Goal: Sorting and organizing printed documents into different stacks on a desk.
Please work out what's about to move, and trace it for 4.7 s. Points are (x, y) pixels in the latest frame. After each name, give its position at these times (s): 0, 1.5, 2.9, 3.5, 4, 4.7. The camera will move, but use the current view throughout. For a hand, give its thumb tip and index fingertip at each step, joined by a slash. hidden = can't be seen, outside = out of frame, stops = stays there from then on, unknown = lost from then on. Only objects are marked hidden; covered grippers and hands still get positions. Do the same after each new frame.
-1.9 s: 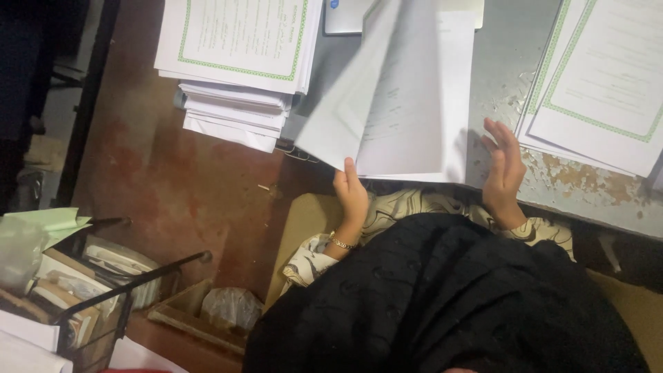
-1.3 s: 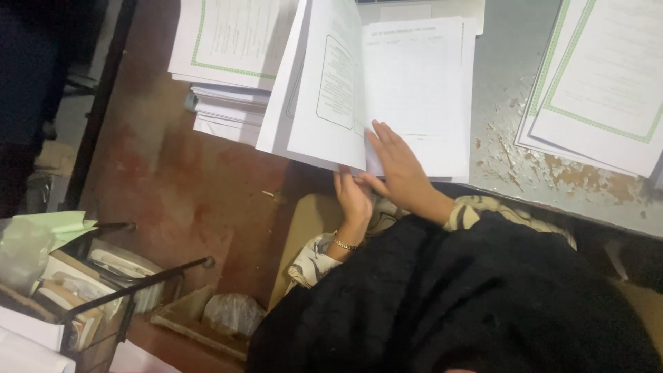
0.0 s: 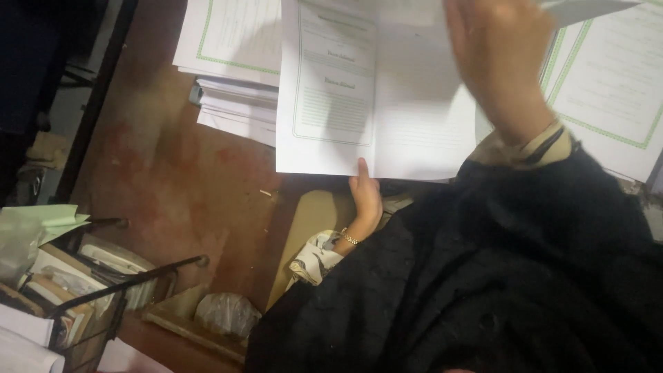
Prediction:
green-bordered booklet: (375, 91) (432, 97) (593, 80) stops
left hand: (359, 161)/(363, 189) (388, 165)/(361, 141) (412, 186)/(415, 170) (411, 178)/(412, 173) (389, 175)/(390, 149) (355, 163)/(357, 158)
right hand: (448, 6)/(466, 49) (490, 167)/(484, 169) (591, 147)/(653, 146) (477, 154)/(473, 139) (486, 155)/(478, 138) (522, 151)/(522, 127)

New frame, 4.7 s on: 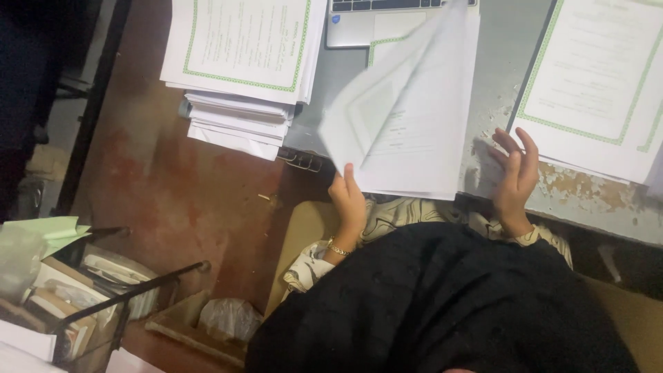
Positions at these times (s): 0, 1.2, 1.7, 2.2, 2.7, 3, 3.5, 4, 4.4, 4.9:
green-bordered booklet: (409, 109) (367, 107) (369, 104) (372, 114) (377, 109) (377, 114) (376, 119) (383, 115) (438, 125) (447, 128)
folded printed insert sheet: hidden (372, 108) (378, 99) (408, 56) (468, 18) (406, 95) (382, 111) (385, 113) hidden hidden
left hand: (347, 168)/(350, 162) (348, 178)/(346, 168) (348, 174)/(356, 163) (338, 174)/(345, 184) (335, 173)/(346, 186) (343, 177)/(348, 168) (339, 184)/(344, 173) (369, 172)/(358, 166) (383, 191)/(402, 166) (400, 183)/(384, 159)
right hand: (514, 153)/(515, 129) (355, 186)/(371, 146) (373, 175)/(372, 156) (441, 93)/(445, 106) (488, 3)/(491, 32) (387, 130)/(389, 128) (431, 166)/(434, 138) (443, 163)/(455, 137) (483, 170)/(481, 197) (486, 198)/(477, 192)

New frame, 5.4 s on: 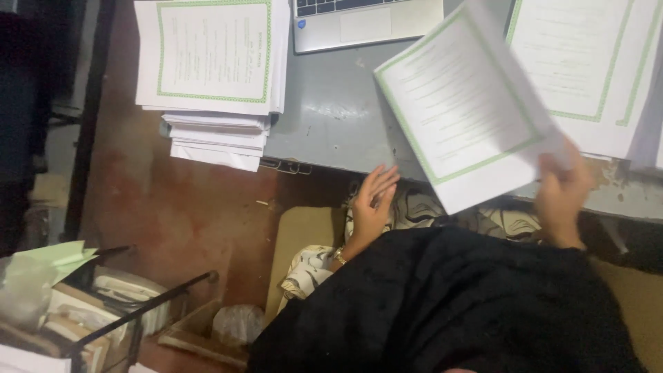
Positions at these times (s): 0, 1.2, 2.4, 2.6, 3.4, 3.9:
stack of green-bordered booklets: (585, 67) (612, 57) (524, 163) (501, 133) (449, 137) (448, 130)
left hand: (395, 189)/(384, 167) (550, 81)/(532, 75) (407, 172)/(398, 153) (384, 160)/(377, 148) (367, 138)/(357, 131) (367, 138)/(351, 126)
right hand: (544, 161)/(549, 135) (597, 138)/(655, 116) (565, 192)/(569, 185) (551, 163)/(563, 153) (521, 125)/(546, 106) (542, 118)/(609, 108)

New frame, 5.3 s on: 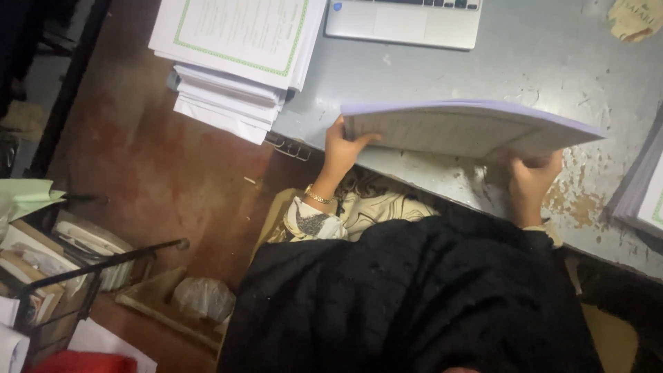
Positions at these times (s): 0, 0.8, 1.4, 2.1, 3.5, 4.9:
stack of green-bordered booklets: (468, 126) (468, 137) (475, 133) (471, 129) (472, 143) (627, 153)
left hand: (378, 138)/(363, 112) (374, 133)/(374, 121) (376, 128)/(378, 123) (379, 129)/(377, 125) (395, 149)/(387, 149) (386, 126)/(390, 123)
right hand: (507, 149)/(527, 143) (494, 153)/(505, 148) (491, 154)/(500, 158) (491, 153)/(498, 148) (509, 195)/(528, 187) (636, 235)/(632, 233)

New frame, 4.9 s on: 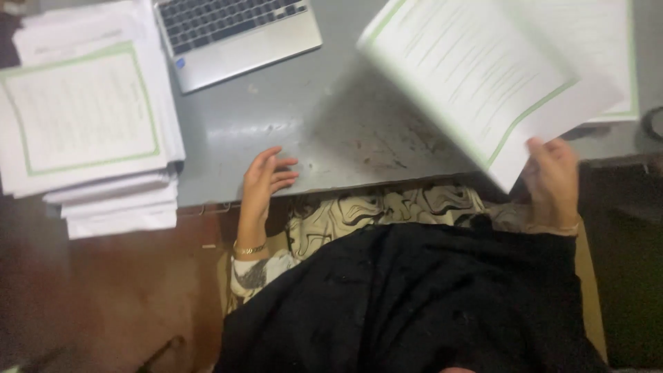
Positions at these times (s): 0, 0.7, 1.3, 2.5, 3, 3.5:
stack of green-bordered booklets: (487, 78) (571, 51) (571, 41) hidden hidden hidden
left hand: (276, 157)/(282, 149) (271, 161)/(277, 154) (282, 160)/(287, 153) (264, 153)/(273, 150) (140, 171)/(117, 171) (152, 167)/(145, 163)
right hand: (529, 142)/(525, 141) (567, 109)/(575, 122) (575, 123)/(589, 112) unknown

